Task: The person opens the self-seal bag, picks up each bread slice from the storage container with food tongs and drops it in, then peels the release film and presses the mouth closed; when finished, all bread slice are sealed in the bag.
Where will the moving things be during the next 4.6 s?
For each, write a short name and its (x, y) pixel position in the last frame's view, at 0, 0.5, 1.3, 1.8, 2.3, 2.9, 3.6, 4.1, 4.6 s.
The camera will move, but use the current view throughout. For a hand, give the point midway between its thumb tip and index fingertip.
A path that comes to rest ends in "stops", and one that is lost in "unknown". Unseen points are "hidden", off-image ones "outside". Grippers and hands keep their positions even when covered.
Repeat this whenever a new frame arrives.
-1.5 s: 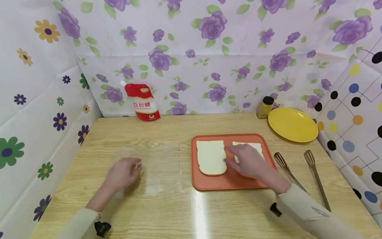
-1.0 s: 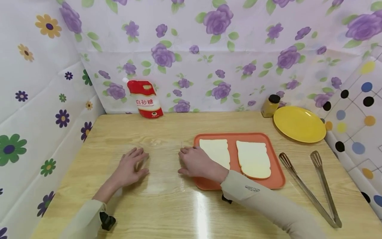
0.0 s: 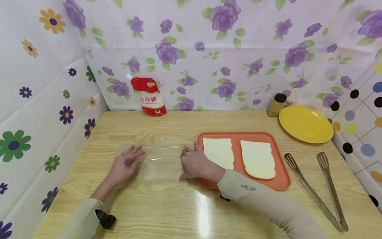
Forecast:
metal food tongs: (321, 191) (321, 191) (321, 191) (321, 191) (329, 189) (308, 192) (278, 199) (273, 197) (273, 198)
right hand: (178, 166) (181, 168) (295, 157) (320, 175) (315, 174) (289, 179) (267, 185) (263, 185) (262, 189)

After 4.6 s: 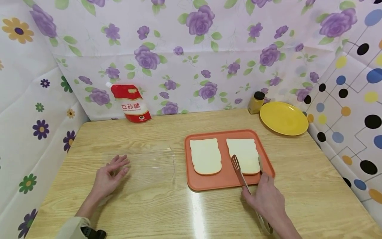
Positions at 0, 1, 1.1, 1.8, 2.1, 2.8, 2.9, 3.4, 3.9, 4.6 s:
metal food tongs: (255, 191) (250, 180) (245, 179) (214, 173) (206, 168) (185, 164) (183, 164) (175, 162) (169, 163) (167, 164)
white bread slice: (244, 156) (222, 148) (215, 149) (178, 161) (171, 163) (149, 167) (148, 167) (142, 166) (136, 168) (135, 168)
right hand: (249, 184) (242, 172) (237, 172) (209, 169) (202, 167) (180, 163) (178, 162) (172, 162) (165, 163) (162, 162)

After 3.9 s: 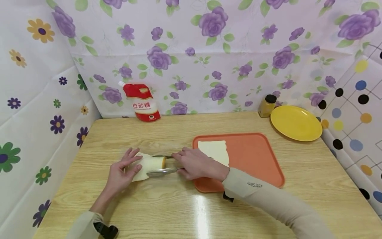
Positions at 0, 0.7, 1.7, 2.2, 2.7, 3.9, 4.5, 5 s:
metal food tongs: (178, 163) (175, 164) (189, 163) (205, 166) (222, 172) (224, 198) (220, 197) (221, 196)
right hand: (173, 162) (170, 162) (183, 161) (201, 164) (217, 167) (223, 185) (216, 185) (217, 184)

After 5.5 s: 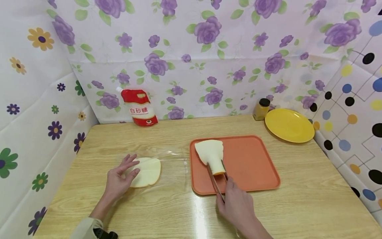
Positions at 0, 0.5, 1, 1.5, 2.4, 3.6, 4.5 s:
metal food tongs: (226, 197) (236, 192) (229, 187) (223, 183) (211, 175) (188, 170) (179, 168)
white bread slice: (211, 156) (204, 158) (192, 165) (185, 168) (171, 170) (151, 171) (146, 171)
right hand: (220, 184) (228, 184) (222, 183) (217, 180) (203, 172) (181, 168) (174, 167)

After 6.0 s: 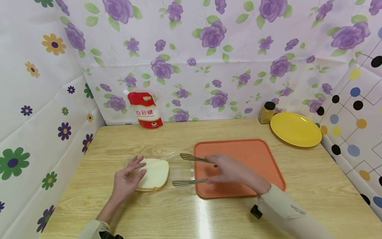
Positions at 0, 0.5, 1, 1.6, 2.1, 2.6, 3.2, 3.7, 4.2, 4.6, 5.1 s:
metal food tongs: (208, 171) (247, 175) (286, 180) (315, 186) (318, 188) (317, 189) stops
right hand: (202, 169) (238, 170) (278, 174) (308, 180) (310, 183) (309, 183) (309, 182) (237, 189) (179, 195) (175, 186) (175, 185)

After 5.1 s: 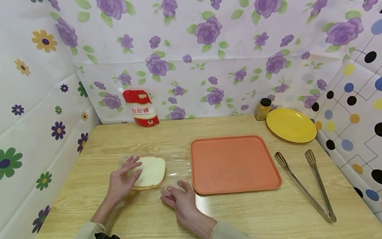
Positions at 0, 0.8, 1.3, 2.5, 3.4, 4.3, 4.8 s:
clear self-seal plastic bag: (156, 173) (157, 174) (157, 174) (168, 186) (195, 166) (208, 190) (207, 190)
white bread slice: hidden hidden hidden (164, 202) (192, 168) (208, 199) (205, 195)
white bread slice: (149, 172) (149, 172) (149, 172) (159, 200) (195, 184) (209, 214) (207, 211)
left hand: (141, 166) (171, 151) (169, 153) (152, 156) (155, 159) (167, 181) (171, 174)
right hand: (172, 183) (173, 183) (173, 184) (197, 173) (226, 148) (243, 174) (238, 161)

